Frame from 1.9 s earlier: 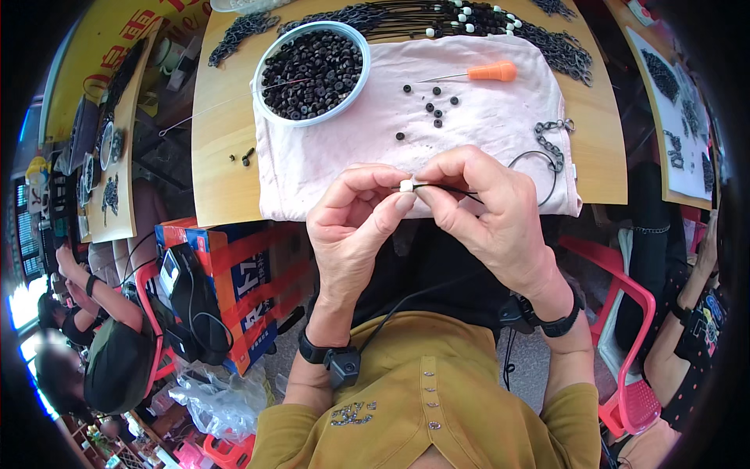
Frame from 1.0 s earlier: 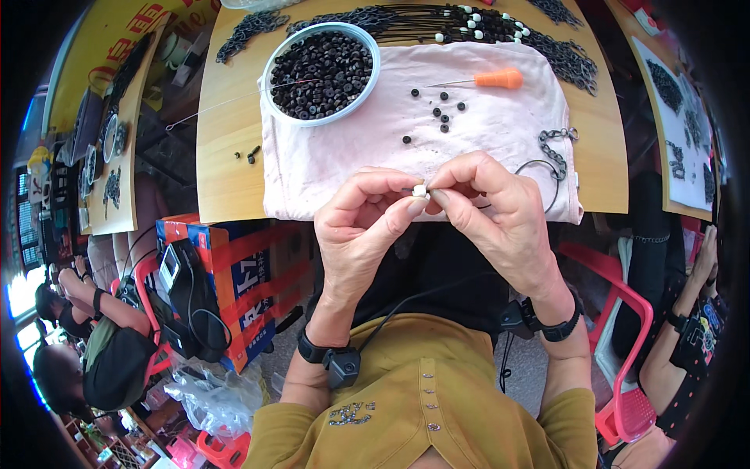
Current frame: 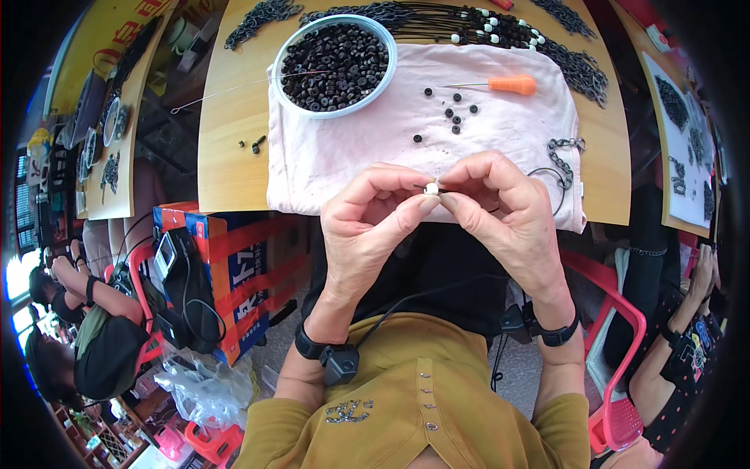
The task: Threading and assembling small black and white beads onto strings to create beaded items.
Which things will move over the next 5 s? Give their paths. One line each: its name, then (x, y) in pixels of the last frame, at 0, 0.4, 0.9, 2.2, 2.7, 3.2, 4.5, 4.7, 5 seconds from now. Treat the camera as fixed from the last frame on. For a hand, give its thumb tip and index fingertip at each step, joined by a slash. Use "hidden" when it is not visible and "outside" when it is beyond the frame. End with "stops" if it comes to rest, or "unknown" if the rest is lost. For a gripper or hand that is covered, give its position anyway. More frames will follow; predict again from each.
black cord with metal chain: (534, 171) (536, 171) (496, 202) (479, 195) (466, 187) (476, 195) (476, 199) (474, 198) (470, 193)
orange-handled awl: (500, 84) (500, 84) (497, 85) (467, 167) (459, 167) (464, 174) stops
white bead: (432, 188) (430, 186) (415, 155) (413, 150) (414, 153) (429, 161) (430, 164) (433, 166) (442, 173)
left hand: (426, 203)/(422, 179) (426, 202)/(422, 175) (401, 158)/(415, 149) (402, 155)/(411, 143) (406, 158)/(414, 145) (421, 168)/(426, 152) (420, 169)/(426, 155) (424, 172)/(428, 156) (434, 180)/(434, 163)
right hand: (453, 194)/(450, 185) (450, 192)/(447, 183) (500, 95)/(503, 83) (495, 189)/(483, 162) (482, 199)/(476, 166) (494, 198)/(479, 176) (490, 198)/(476, 177) stops

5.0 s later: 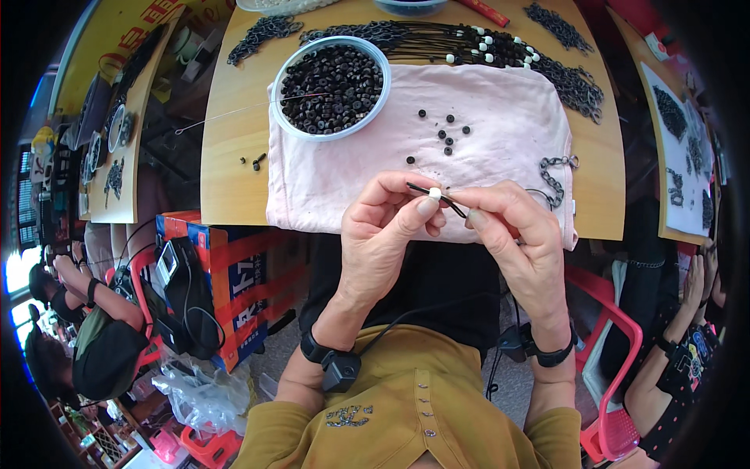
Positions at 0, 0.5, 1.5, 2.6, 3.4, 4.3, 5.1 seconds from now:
black cord with metal chain: (462, 213) (482, 218) (533, 191) (462, 185) (452, 176) (425, 179) (435, 179)
orange-handled awl: (451, 196) (497, 118) (518, 118) stops
long wire beading needle: (240, 109) (240, 109) (240, 109) (240, 109) (240, 109) (240, 109) (328, 51)
white bead: (435, 193) (417, 185) (428, 186) (446, 181) (523, 180) hidden hidden
left hand: (427, 201)/(427, 184) (409, 193)/(408, 179) (404, 185)/(413, 171) (348, 183)/(355, 172) (289, 184)/(293, 186) (365, 176)/(360, 172) (371, 179)/(364, 176)
right hand: (479, 214)/(463, 197) (510, 136)/(508, 118) (435, 198)/(441, 183) (450, 194)/(457, 179) (555, 184)/(568, 183) (334, 102)/(343, 80) (379, 94)/(386, 90)

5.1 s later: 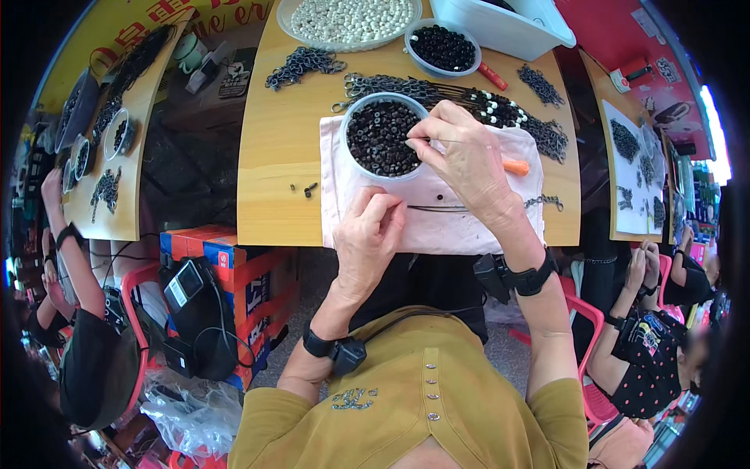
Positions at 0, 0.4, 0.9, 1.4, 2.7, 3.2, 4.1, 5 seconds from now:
long wire beading needle: (447, 132) (491, 127) (461, 121) (439, 143) (435, 126) (438, 124) (456, 114) (444, 143)
right hand: (418, 142)/(423, 139) (430, 137)/(432, 131) (404, 132)/(406, 126) (394, 139)/(396, 131) (395, 136)/(396, 130) (393, 138)/(396, 133) (407, 133)/(409, 126) (405, 135)/(406, 133)

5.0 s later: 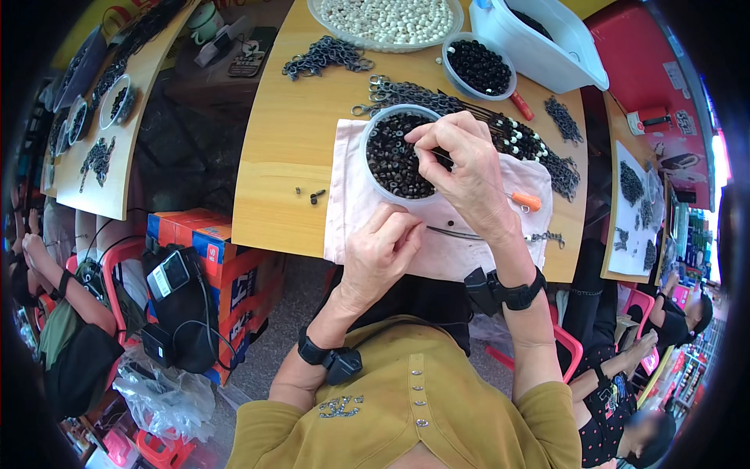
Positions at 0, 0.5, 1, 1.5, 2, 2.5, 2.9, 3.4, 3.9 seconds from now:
black cord with metal chain: (470, 236) (468, 236) (468, 235) (468, 237) (484, 232) (488, 231) (482, 227) (516, 244) (495, 244)
long wire beading needle: (471, 176) (479, 152) (480, 152) (469, 175) (558, 168) (589, 244) (604, 288) (596, 287) (591, 282)
left hand: (420, 229)/(417, 224) (420, 228)/(416, 224) (420, 229)/(417, 225) (413, 233)/(413, 227) (407, 223)/(412, 215) (395, 245)/(396, 241) (388, 229)/(387, 221) (451, 257)/(444, 251) (424, 264)/(422, 264)
right hand: (424, 153)/(427, 152) (423, 152)/(426, 147) (425, 151)/(428, 147) (421, 154)/(424, 150) (489, 157)/(488, 154) (585, 247)/(590, 246) (570, 256)/(576, 256) (563, 259)/(569, 257) (555, 257)/(561, 256)

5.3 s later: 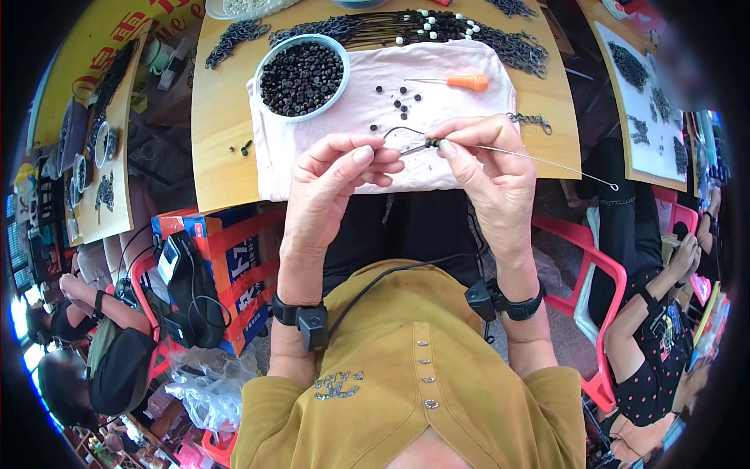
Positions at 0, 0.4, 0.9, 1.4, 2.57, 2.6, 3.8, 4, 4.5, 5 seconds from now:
black cord with metal chain: (412, 141) (397, 153) (495, 117) (495, 117) (485, 122) (485, 123) (486, 125) (489, 124) (405, 153) (406, 153)
long wire beading needle: (527, 156) (505, 146) (489, 139) (486, 140) (487, 141) (487, 142) (483, 138) (486, 136) (492, 131) (494, 129)
left hand: (358, 151)/(375, 136) (372, 155)/(376, 139) (374, 154)/(379, 144) (373, 156)/(376, 145) (371, 156)/(375, 149) (371, 156)/(375, 148) (376, 164)/(375, 156) (377, 164)/(376, 156) (386, 165)/(381, 140) (383, 166)/(380, 147)
right hand: (447, 147)/(450, 142) (422, 147)/(429, 142) (410, 146)/(414, 139) (406, 148)/(410, 141) (403, 150)/(403, 141) (402, 150)/(402, 141) (405, 148)/(407, 145) (410, 145)/(410, 141) (418, 141)/(418, 140) (420, 145)/(424, 140)

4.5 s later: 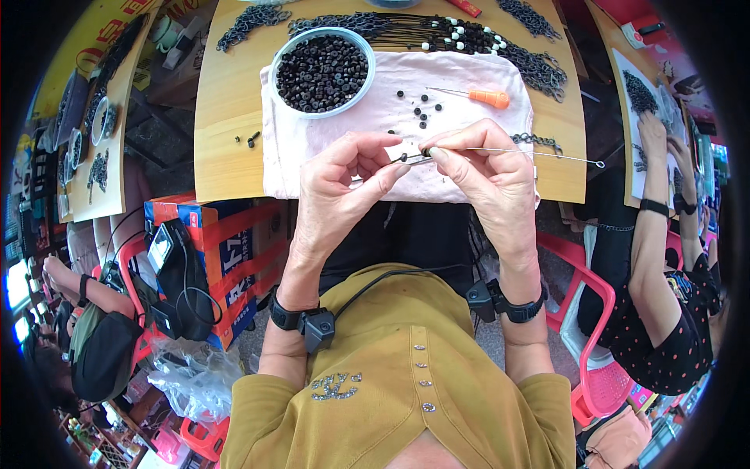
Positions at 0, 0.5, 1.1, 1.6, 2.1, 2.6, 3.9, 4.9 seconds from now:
black cord with metal chain: (422, 162) (421, 161) (427, 161) (422, 161) (420, 161) (426, 159) (448, 143) (419, 151)
long wire beading needle: (513, 151) (515, 149) (516, 149) (509, 154) (510, 148) (512, 147) (522, 101) (446, 72)
left hand: (401, 172)/(398, 146) (397, 172)/(396, 153) (405, 170)/(409, 150) (398, 167)/(401, 156) (398, 167)/(394, 146) (403, 170)/(407, 152) (403, 144)/(404, 132) (375, 170)/(375, 154)
right hand: (438, 152)/(438, 150) (440, 156)/(444, 151) (445, 152)/(447, 151) (440, 157)/(444, 155) (444, 151)/(448, 150) (442, 152)/(448, 152) (444, 101)/(445, 96) (373, 86)/(378, 80)

